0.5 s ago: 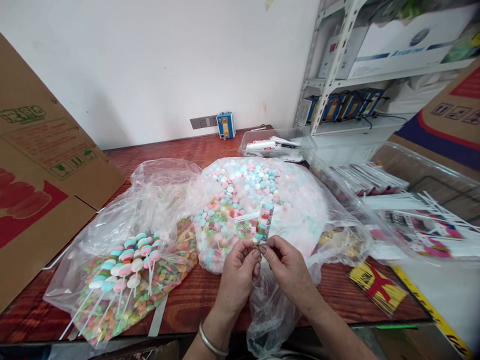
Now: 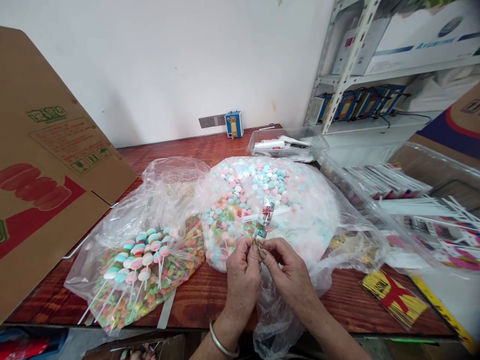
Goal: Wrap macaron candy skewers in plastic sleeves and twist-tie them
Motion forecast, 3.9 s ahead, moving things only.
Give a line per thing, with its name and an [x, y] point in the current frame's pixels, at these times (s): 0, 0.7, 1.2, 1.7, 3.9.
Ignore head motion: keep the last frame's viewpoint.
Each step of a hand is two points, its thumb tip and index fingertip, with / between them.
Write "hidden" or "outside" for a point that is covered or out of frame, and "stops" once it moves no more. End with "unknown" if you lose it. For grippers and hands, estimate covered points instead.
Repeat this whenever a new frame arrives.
wrapped macaron candy skewer: [264, 221] [267, 227] [262, 222] [271, 239] hidden
gold twist tie: [258, 242] [259, 245] [258, 243] [284, 235] hidden
left hand: [255, 246]/[262, 250] [256, 254]/[260, 240] [257, 249]/[263, 239] [253, 259]/[268, 262] unknown
right hand: [264, 251]/[261, 253] [263, 247]/[265, 257] [261, 244]/[259, 249] [287, 244]/[287, 252] [263, 219]/[264, 220]

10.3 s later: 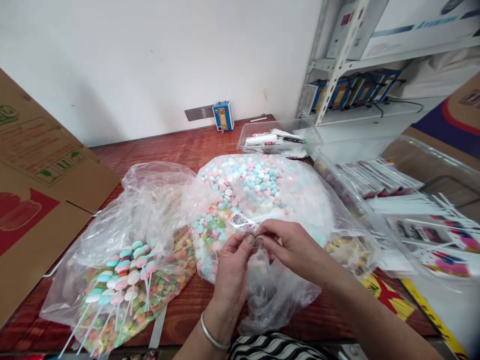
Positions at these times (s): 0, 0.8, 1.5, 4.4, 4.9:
printed clear plastic sleeve: [249, 226] [214, 249] [215, 255] [148, 276] [149, 278]
printed clear plastic sleeves: [249, 226] [246, 240] stops
left hand: [251, 237]/[249, 232] [213, 249]/[212, 250] [203, 249]/[205, 253] [128, 276]/[138, 281] [140, 269]/[145, 269]
right hand: [264, 238]/[259, 241] [229, 247]/[235, 257] [232, 248]/[242, 263] unknown

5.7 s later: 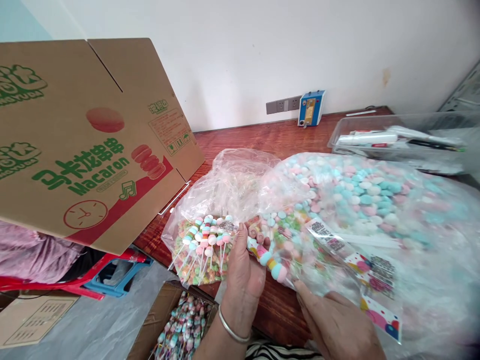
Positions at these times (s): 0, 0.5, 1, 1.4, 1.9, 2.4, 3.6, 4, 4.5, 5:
macaron candy skewer: [267, 260] [268, 258] [268, 256] [271, 257] [274, 258] [276, 253] [277, 253] [281, 253] stops
printed clear plastic sleeve: [251, 245] [250, 242] [252, 242] [258, 244] [259, 246] [262, 241] [265, 242] [274, 246] stops
left hand: [246, 222]/[252, 224] [242, 221]/[253, 233] [248, 221]/[254, 227] [249, 221]/[261, 233] [251, 221]/[254, 228] [249, 221]/[257, 222] [255, 222]/[260, 227] [275, 225]/[278, 236] [256, 217]/[263, 216] [257, 218]/[268, 226]
right hand: [306, 304]/[289, 283] [303, 284]/[288, 300] [302, 288]/[294, 299] [301, 287]/[292, 297] [309, 280]/[300, 298] [308, 285]/[304, 305] [311, 276]/[305, 297] [308, 289]/[307, 301] [312, 285]/[305, 304] [314, 292]/[309, 295]

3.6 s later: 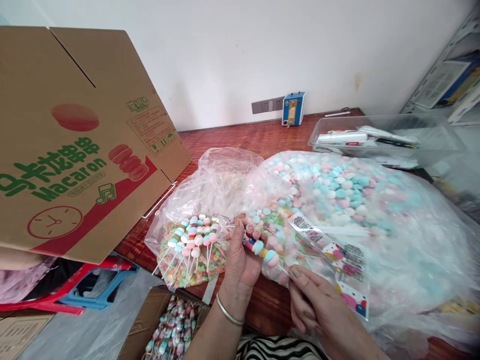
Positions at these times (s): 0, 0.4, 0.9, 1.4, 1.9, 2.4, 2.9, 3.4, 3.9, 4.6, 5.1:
macaron candy skewer: [259, 249] [263, 248] [262, 251] [264, 249] [263, 249] [265, 250] [261, 249] [267, 243] [267, 250] stops
printed clear plastic sleeve: [248, 239] [257, 242] [252, 240] [256, 241] [257, 243] [258, 243] [256, 241] [264, 238] [262, 244] stops
left hand: [239, 220]/[244, 224] [258, 222]/[261, 232] [239, 215]/[247, 214] [242, 216]/[252, 223] [246, 216]/[255, 222] [248, 220]/[258, 227] [244, 222]/[256, 228] [262, 231]/[276, 243] [251, 219]/[260, 232] [261, 224]/[269, 236] [254, 219]/[262, 230]
right hand: [290, 268]/[286, 288] [289, 280]/[288, 292] [291, 276]/[286, 295] [294, 283]/[290, 286] [288, 280]/[284, 288] [288, 278]/[285, 289] [281, 284]/[277, 290] [291, 273]/[285, 281] [292, 273]/[287, 290] [294, 275]/[292, 288] [294, 277]/[289, 288]

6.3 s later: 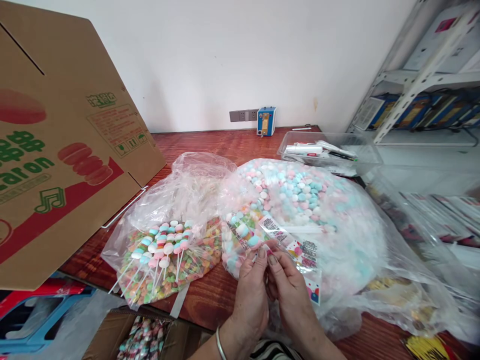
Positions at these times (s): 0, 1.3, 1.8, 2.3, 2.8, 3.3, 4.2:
macaron candy skewer: [249, 236] [256, 251] [275, 257] [345, 273] [303, 229] [304, 265] [334, 285]
printed clear plastic sleeve: [249, 236] [253, 246] [272, 251] [344, 266] [302, 223] [303, 258] [337, 285]
gold twist tie: hidden hidden hidden hidden hidden [381, 338] [318, 290]
left hand: [264, 248]/[271, 243] [265, 268]/[260, 267] [292, 281]/[285, 278] [361, 303]/[351, 296] [316, 247]/[305, 241] [313, 292]/[307, 287] [312, 293]/[319, 290]
right hand: [270, 257]/[267, 263] [278, 281]/[277, 299] [445, 345]/outside [411, 339]/[389, 315] [381, 301]/[371, 300] [389, 339]/[383, 346] [327, 309]/[318, 309]

